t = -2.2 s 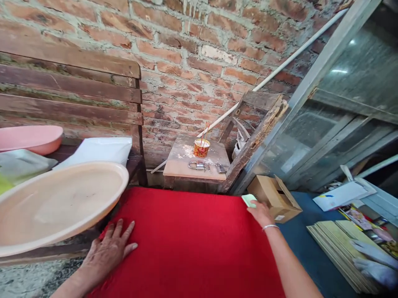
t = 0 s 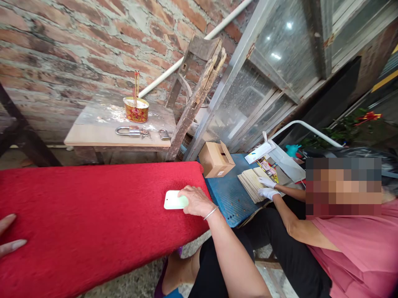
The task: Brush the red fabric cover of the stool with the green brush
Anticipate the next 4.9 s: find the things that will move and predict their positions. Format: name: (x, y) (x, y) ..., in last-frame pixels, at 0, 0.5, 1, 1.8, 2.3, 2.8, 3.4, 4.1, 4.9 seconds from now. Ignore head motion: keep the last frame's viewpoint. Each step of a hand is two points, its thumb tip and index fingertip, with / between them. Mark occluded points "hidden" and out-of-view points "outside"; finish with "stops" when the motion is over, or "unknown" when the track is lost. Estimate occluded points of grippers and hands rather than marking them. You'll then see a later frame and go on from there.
light green scrub brush: (176, 199) (160, 194) (64, 202) (60, 186) (36, 180) (180, 167) (81, 168) (199, 203) (198, 202)
right hand: (185, 211)/(177, 199) (166, 208)/(161, 192) (80, 215)/(73, 200) (74, 194)/(64, 185) (51, 193)/(45, 179) (180, 169)/(180, 165) (83, 178)/(85, 168) (195, 211)/(197, 201) (197, 211)/(198, 201)

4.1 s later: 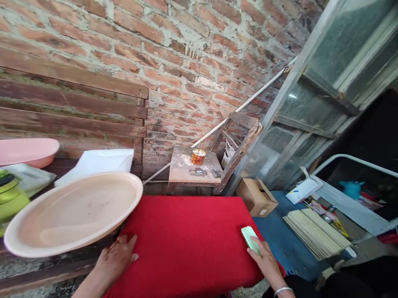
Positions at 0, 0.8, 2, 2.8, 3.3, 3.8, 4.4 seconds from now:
light green scrub brush: (251, 240) (250, 240) (237, 212) (141, 221) (224, 213) (196, 216) (207, 218)
right hand: (250, 248)/(248, 239) (251, 249)/(249, 240) (244, 217)/(238, 214) (150, 231)/(144, 220) (233, 224)/(226, 216) (205, 225)/(197, 217) (215, 227)/(206, 219)

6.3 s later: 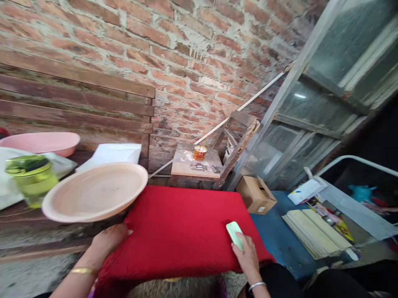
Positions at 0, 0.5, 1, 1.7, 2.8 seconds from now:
light green scrub brush: (236, 235) (238, 240) (151, 227) (229, 221) hidden
right hand: (236, 246)/(235, 237) (237, 245)/(237, 237) (158, 237)/(152, 228) (234, 229)/(228, 223) unknown

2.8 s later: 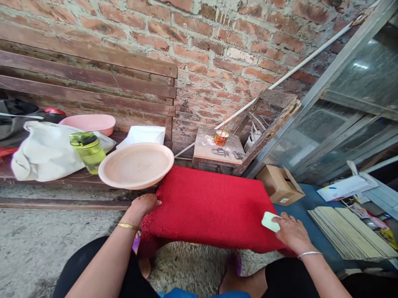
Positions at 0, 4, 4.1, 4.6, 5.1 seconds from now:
light green scrub brush: hidden (280, 227) (247, 219) (181, 225) (264, 228)

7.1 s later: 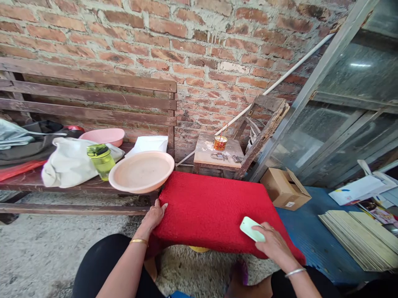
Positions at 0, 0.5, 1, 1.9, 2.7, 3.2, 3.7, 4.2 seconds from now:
light green scrub brush: (253, 229) (320, 254) (246, 212) (179, 210) (176, 209) (175, 209) (277, 217) (184, 204)
left hand: (164, 204)/(157, 202) (165, 204)/(158, 201) (167, 204)/(159, 201) (150, 206)/(151, 206) (157, 200)/(158, 201) (156, 198)/(155, 200) (160, 202)/(161, 201) (166, 203)/(164, 198)
right hand: (262, 243)/(251, 228) (317, 261)/(309, 245) (245, 220)/(243, 210) (186, 219)/(181, 212) unknown

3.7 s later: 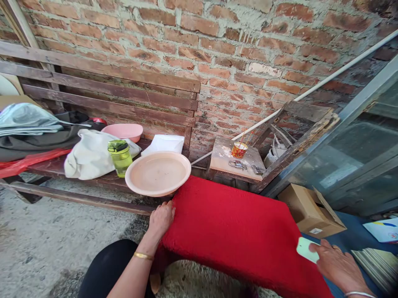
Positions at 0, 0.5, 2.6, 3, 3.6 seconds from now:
light green scrub brush: (308, 250) (198, 214) hidden (300, 229) (308, 229)
left hand: (173, 208)/(173, 207) (179, 210)/(176, 204) (184, 210)/(179, 202) stops
right hand: (315, 261)/(305, 251) (207, 226)/(198, 215) unknown

